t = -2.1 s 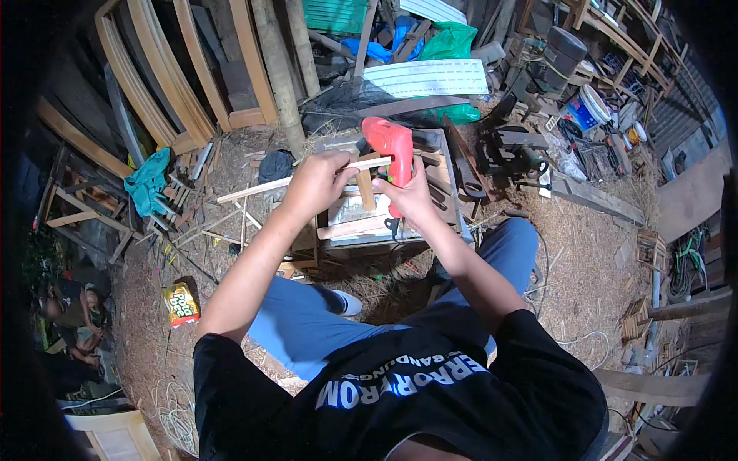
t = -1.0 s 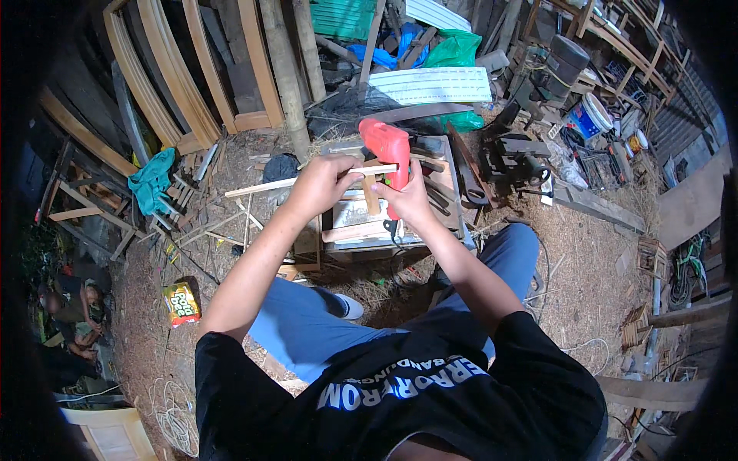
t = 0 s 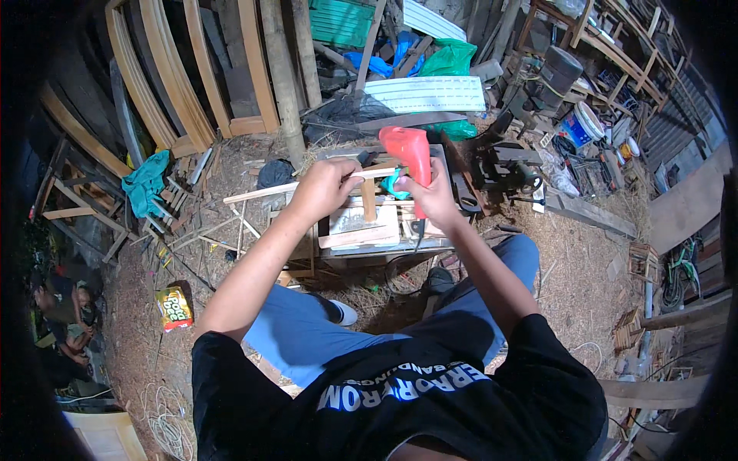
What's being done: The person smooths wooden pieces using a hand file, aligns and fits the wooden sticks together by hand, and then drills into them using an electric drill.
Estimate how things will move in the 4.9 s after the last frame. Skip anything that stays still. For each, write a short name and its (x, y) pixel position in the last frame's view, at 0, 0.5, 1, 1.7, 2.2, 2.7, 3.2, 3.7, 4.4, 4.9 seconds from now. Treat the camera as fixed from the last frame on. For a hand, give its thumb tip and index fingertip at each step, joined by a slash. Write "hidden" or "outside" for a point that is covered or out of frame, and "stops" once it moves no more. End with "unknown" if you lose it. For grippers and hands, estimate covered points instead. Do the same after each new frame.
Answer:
red electric drill: (412, 150) (464, 132) (445, 94) (428, 96) (425, 98) (421, 97) (413, 92) (406, 89) (398, 90) (389, 86)
right hand: (402, 175)/(417, 158) (477, 138)/(476, 138) (467, 80)/(462, 89) (448, 92)/(449, 93) (442, 94)/(443, 95) (439, 93)/(442, 94) (432, 97)/(432, 96) (427, 93)/(442, 97) (421, 101)/(429, 101) (410, 98)/(427, 100)

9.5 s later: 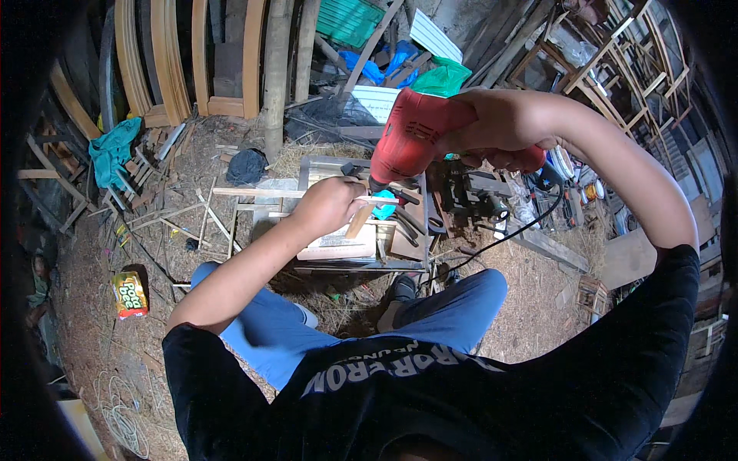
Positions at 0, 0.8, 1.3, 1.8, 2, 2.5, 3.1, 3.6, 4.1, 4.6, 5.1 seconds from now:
right hand: (440, 151)/(455, 155) (445, 153)/(446, 154) (445, 155)/(444, 154) (443, 156)/(443, 155) (441, 155)/(442, 154) (441, 152)/(450, 153) (439, 152)/(448, 153) (444, 155)/(442, 152) (444, 155)/(442, 149) (441, 155)/(447, 154) (445, 155)/(444, 155)

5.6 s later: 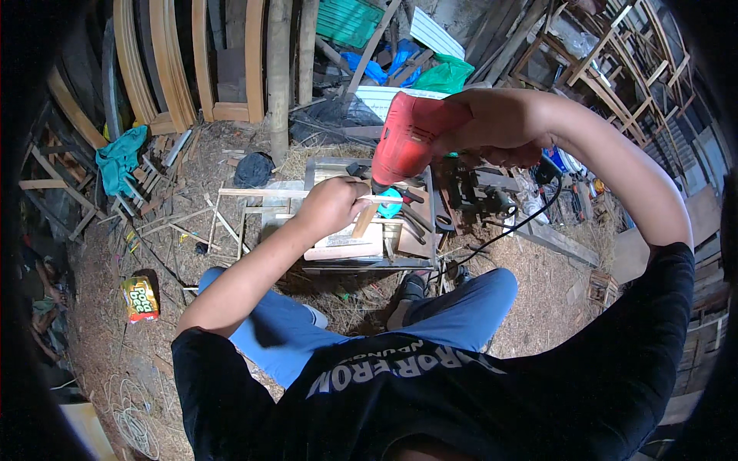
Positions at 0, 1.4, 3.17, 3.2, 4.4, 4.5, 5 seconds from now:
red electric drill: (414, 134) (497, 151) (468, 272) (473, 273) (465, 264) stops
long thin pale wooden stick: (295, 194) (296, 197) (474, 208) (477, 209) (465, 210) (465, 210) (457, 214)
short brown wooden piece: (363, 220) (365, 222) hidden hidden (448, 237) (448, 235) (454, 234)
left hand: (365, 200)/(365, 188) (365, 201)/(362, 194) (472, 207)/(470, 199) (471, 208)/(470, 201) (461, 211)/(455, 210) stops
right hand: (440, 150)/(439, 150) (517, 165)/(509, 158) (463, 267)/(460, 268) (461, 266)/(458, 269) (448, 246)/(452, 239) stops

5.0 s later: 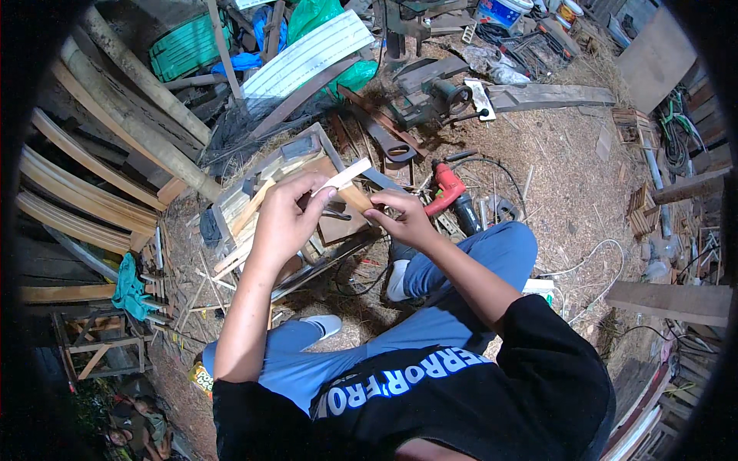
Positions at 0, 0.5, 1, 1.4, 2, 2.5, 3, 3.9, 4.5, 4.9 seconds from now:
long thin pale wooden stick: (329, 186) (326, 190) (329, 193) (324, 178) (317, 174) (313, 171) (315, 171) (308, 178) (299, 175) (239, 203)
short brown wooden piece: (356, 201) (354, 202) (356, 206) (356, 199) (351, 186) (348, 183) (350, 184) (347, 189) (335, 188) (267, 216)
left hand: (327, 188)/(326, 180) (330, 193)/(325, 184) (331, 193)/(327, 187) (330, 180)/(325, 175) (318, 175)/(317, 172) (316, 172)/(315, 170) (317, 171)/(316, 170) (311, 179)/(311, 176) (299, 178)/(297, 178) (233, 214)/(229, 211)
right hand: (366, 211)/(367, 198) (365, 213)/(366, 200) (371, 214)/(369, 201) (420, 172)/(422, 170) (409, 172)/(410, 170) (415, 173)/(411, 165) (414, 176)/(409, 165) (402, 173)/(406, 171) (397, 164)/(403, 164) (403, 154)/(402, 150)

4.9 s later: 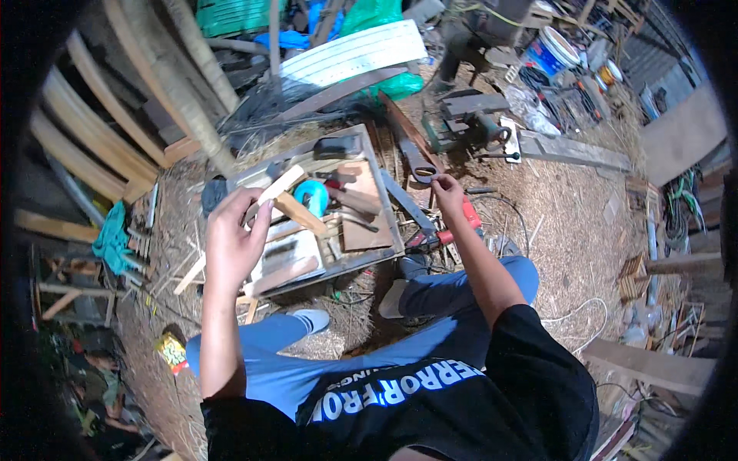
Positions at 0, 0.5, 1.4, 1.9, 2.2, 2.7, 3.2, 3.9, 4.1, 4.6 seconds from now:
long thin pale wooden stick: (271, 194) (225, 236) (221, 238) (224, 236) (227, 237) (228, 237) (238, 230) stops
short brown wooden piece: (300, 214) (252, 254) (249, 252) (250, 254) (252, 254) (252, 254) (258, 251) (250, 257) stops
left hand: (263, 204)/(258, 199) (226, 239)/(222, 236) (220, 243)/(217, 233) (220, 243)/(217, 232) (223, 244)/(219, 232) (225, 243)/(222, 233) (233, 237)/(229, 234) stops
right hand: (425, 178)/(426, 174) (378, 169)/(377, 167) (255, 237)/(259, 234) (252, 236)/(256, 233) (255, 236)/(260, 234) (256, 237)/(259, 234) (265, 230)/(267, 227) (272, 214)/(275, 212) (270, 218)/(273, 214) (264, 201)/(264, 193)

